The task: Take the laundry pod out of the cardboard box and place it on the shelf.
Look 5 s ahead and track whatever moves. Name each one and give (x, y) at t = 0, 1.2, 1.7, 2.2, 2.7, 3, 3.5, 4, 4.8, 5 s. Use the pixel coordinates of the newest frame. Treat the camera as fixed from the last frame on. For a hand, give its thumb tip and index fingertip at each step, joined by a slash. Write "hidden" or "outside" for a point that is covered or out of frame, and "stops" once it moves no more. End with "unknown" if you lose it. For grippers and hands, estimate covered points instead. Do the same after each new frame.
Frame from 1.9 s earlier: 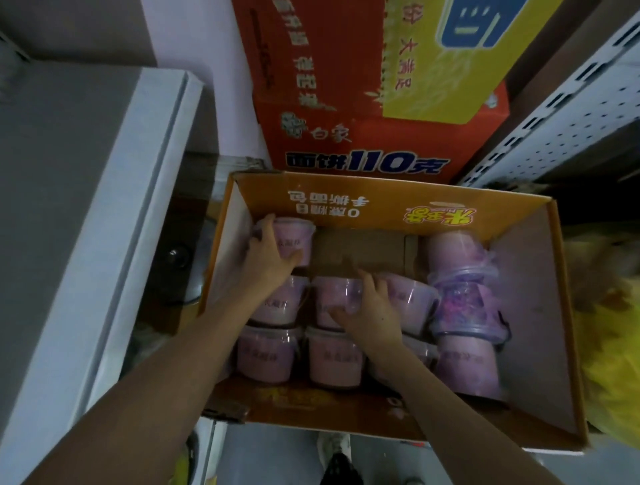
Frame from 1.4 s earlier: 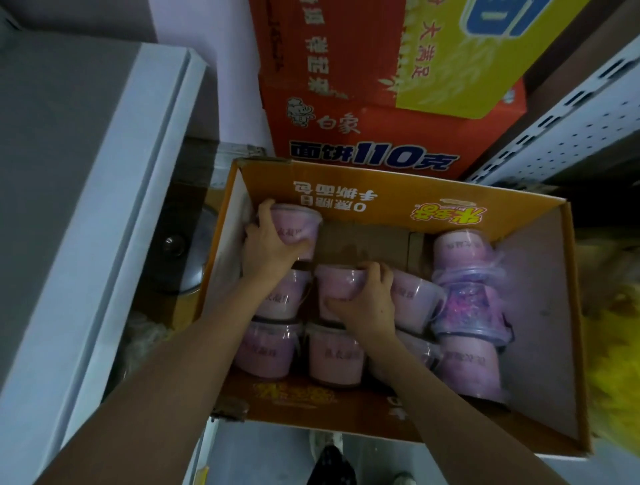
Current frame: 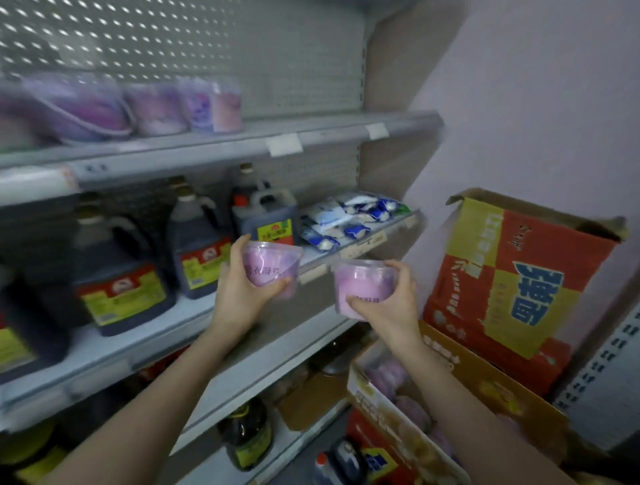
pink laundry pod tub: (272, 267) outside outside outside outside stops
pink laundry pod tub: (362, 288) outside outside outside outside stops
right hand: (350, 302)/(381, 262) outside outside outside outside outside (211, 314)/(202, 279) (391, 388)/(398, 360) (475, 409)/(469, 396) (459, 405)/(461, 393)

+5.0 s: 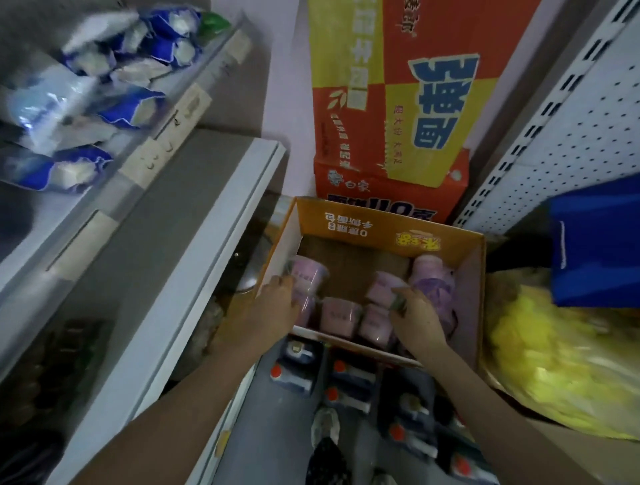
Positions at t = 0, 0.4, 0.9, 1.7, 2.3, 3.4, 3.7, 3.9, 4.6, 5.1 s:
pink and green laundry pod tub: (306, 274) (306, 274) (311, 271) (326, 249) (228, 323) hidden hidden hidden hidden hidden
pink laundry pod tub: (385, 290) (385, 290) (384, 288) (387, 274) (361, 280) hidden hidden hidden hidden hidden
left hand: (299, 295)/(296, 284) (308, 269)/(303, 253) (322, 280)/(306, 251) (338, 267)/(315, 228) (271, 353)/(175, 289) unknown
right hand: (396, 308)/(393, 289) (377, 288)/(391, 274) (365, 287)/(396, 277) (372, 279)/(404, 254) (342, 324)/(378, 246) unknown

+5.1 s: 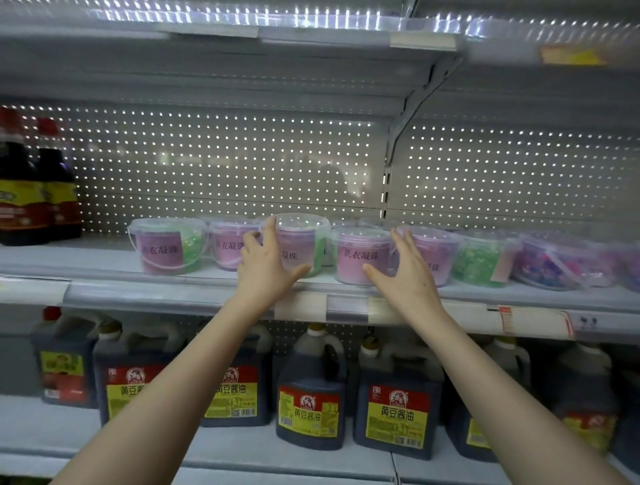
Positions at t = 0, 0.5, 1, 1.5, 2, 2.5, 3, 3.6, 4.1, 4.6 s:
left hand: (312, 266)/(273, 213) (360, 299)/(360, 267) (585, 417)/(572, 385) outside outside outside outside outside outside outside
right hand: (363, 262)/(394, 223) (465, 303)/(458, 269) outside outside unknown

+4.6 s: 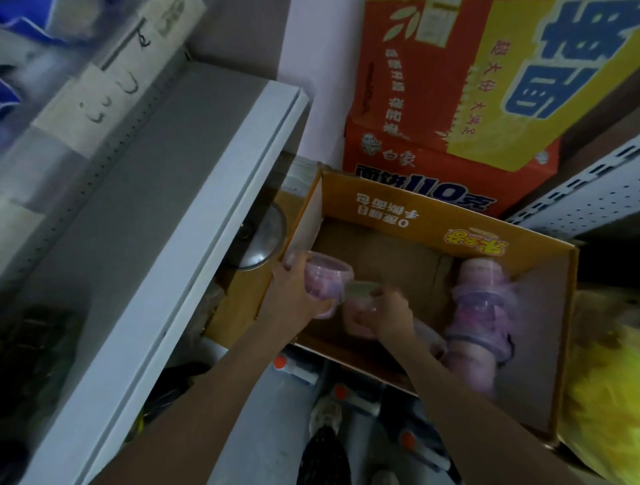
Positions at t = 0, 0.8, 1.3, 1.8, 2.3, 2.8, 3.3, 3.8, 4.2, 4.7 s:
purple laundry pod tub: (323, 283) (311, 258) (239, 353) hidden hidden hidden hidden hidden hidden hidden
green and pink laundry pod tub: (363, 307) (377, 287) (417, 335) hidden hidden hidden hidden hidden hidden hidden
left hand: (334, 298)/(310, 255) (332, 283)/(301, 232) (290, 388)/(193, 301) unknown
right hand: (355, 314)/(370, 295) (363, 299)/(398, 262) (392, 367)/(441, 288) unknown

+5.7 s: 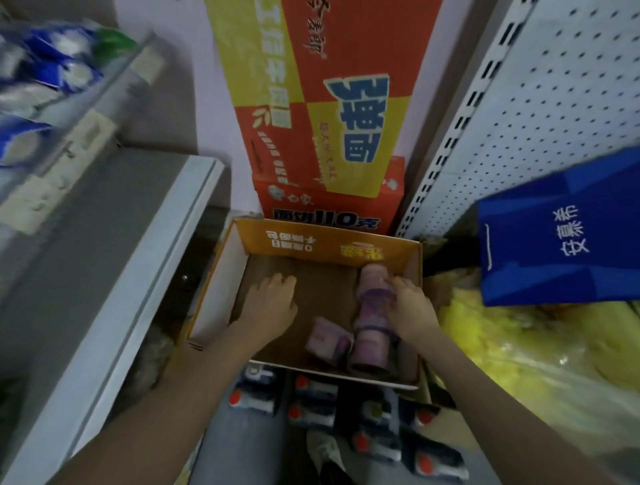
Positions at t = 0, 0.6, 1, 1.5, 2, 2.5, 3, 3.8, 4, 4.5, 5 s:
pink laundry pod tub with handle: (329, 341) (336, 340) (328, 323) (314, 303) (285, 297) (253, 312) (253, 308) (256, 302) (251, 301) (199, 283) outside
purple-pink laundry pod tub: (374, 312) (374, 312) (374, 312) (374, 306) (328, 308) (316, 297) (323, 286) (329, 298) (321, 297) (298, 269) (108, 163)
left hand: (296, 297)/(294, 278) (348, 347)/(328, 306) (338, 330)/(317, 297) (323, 312)/(304, 281) (297, 303)/(273, 278) (265, 311)/(239, 297) (266, 310)/(240, 296) (270, 304)/(244, 289) (265, 305)/(240, 288) (225, 291)/(170, 259) outside
right hand: (387, 299)/(387, 279) (379, 344)/(378, 329) (381, 322)/(381, 306) (357, 319)/(386, 297) (328, 331)/(325, 288) (319, 314)/(319, 297) (306, 294)/(330, 277) (315, 308)/(344, 283) (308, 308)/(338, 280) (277, 285)/(318, 247) (92, 217)/(154, 99)

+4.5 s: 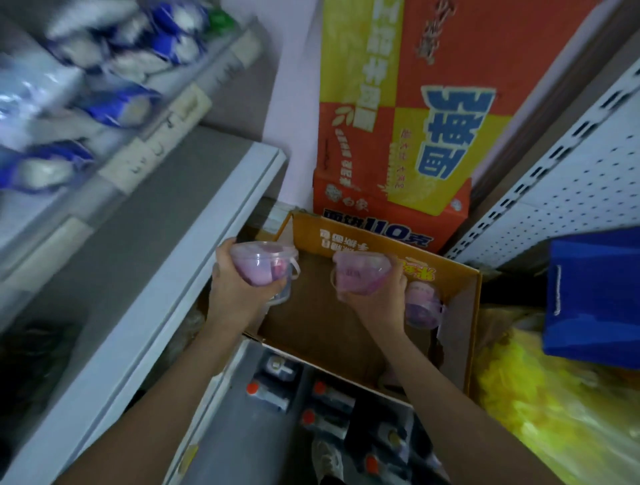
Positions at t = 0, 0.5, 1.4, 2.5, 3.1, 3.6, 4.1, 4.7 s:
pink laundry pod tub with handle: (264, 269) outside hidden hidden hidden hidden hidden hidden
purple-pink laundry pod tub: (361, 273) (264, 135) hidden hidden hidden hidden hidden hidden
left hand: (288, 282)/(239, 240) (48, 187)/outside unknown
right hand: (336, 286)/(383, 254) (223, 188)/(306, 76) unknown

